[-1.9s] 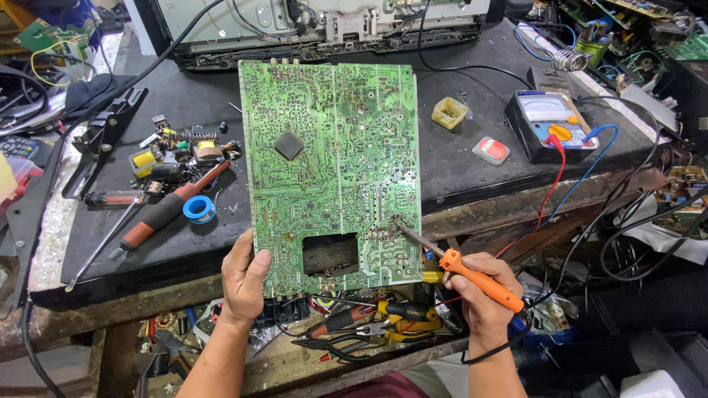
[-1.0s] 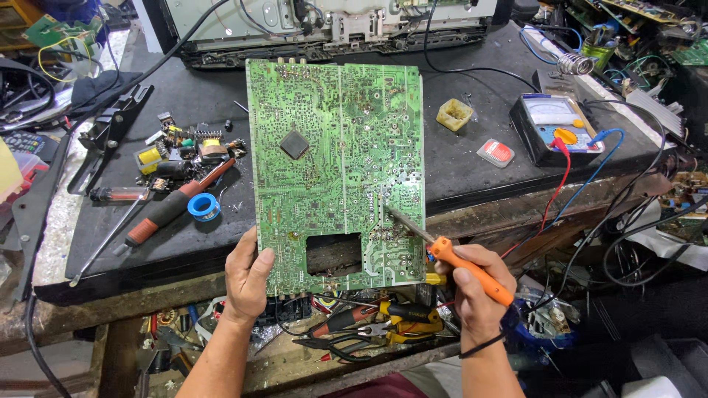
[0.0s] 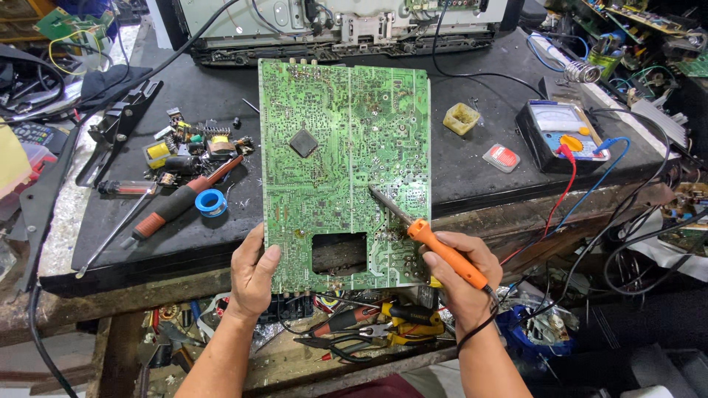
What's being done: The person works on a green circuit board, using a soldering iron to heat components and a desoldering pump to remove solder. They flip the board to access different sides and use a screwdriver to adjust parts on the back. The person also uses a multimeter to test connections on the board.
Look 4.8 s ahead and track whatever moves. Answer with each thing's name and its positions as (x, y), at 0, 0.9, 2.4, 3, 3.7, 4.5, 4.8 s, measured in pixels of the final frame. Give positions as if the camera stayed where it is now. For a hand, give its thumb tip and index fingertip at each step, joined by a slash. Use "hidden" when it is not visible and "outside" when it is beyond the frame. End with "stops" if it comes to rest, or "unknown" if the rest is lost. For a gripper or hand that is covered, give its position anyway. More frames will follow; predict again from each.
orange-handled soldering iron: (428, 239) (430, 237) (444, 237) (437, 232) (431, 233) stops
right hand: (432, 255)/(447, 238) (431, 256)/(445, 239) (442, 251)/(459, 237) (448, 245)/(460, 231) (446, 248)/(457, 234) (428, 249)/(443, 234) (427, 249)/(443, 234)

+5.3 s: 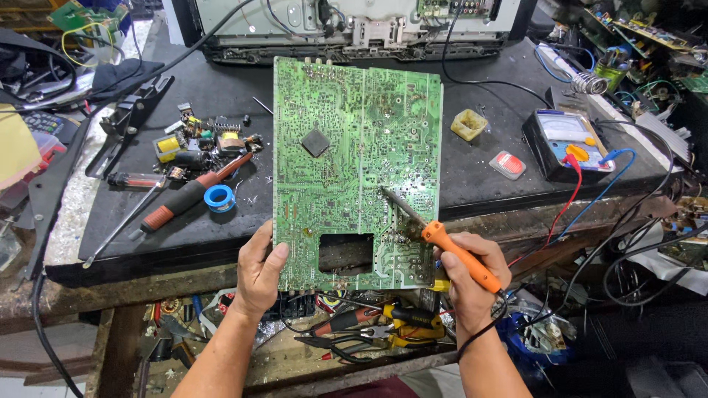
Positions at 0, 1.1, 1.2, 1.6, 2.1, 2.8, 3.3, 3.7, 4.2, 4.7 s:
orange-handled soldering iron: (440, 239) (427, 255) (426, 255) (424, 259) (423, 264) (419, 264) (424, 259) (421, 261) (419, 264) (424, 258)
right hand: (445, 255)/(458, 242) (434, 269)/(443, 254) (433, 271)/(441, 254) (428, 279)/(435, 264) (424, 283)/(430, 270) (425, 288)/(425, 273) (426, 279)/(435, 261) (421, 281)/(430, 266) (420, 285)/(421, 272) (428, 278)/(437, 258)

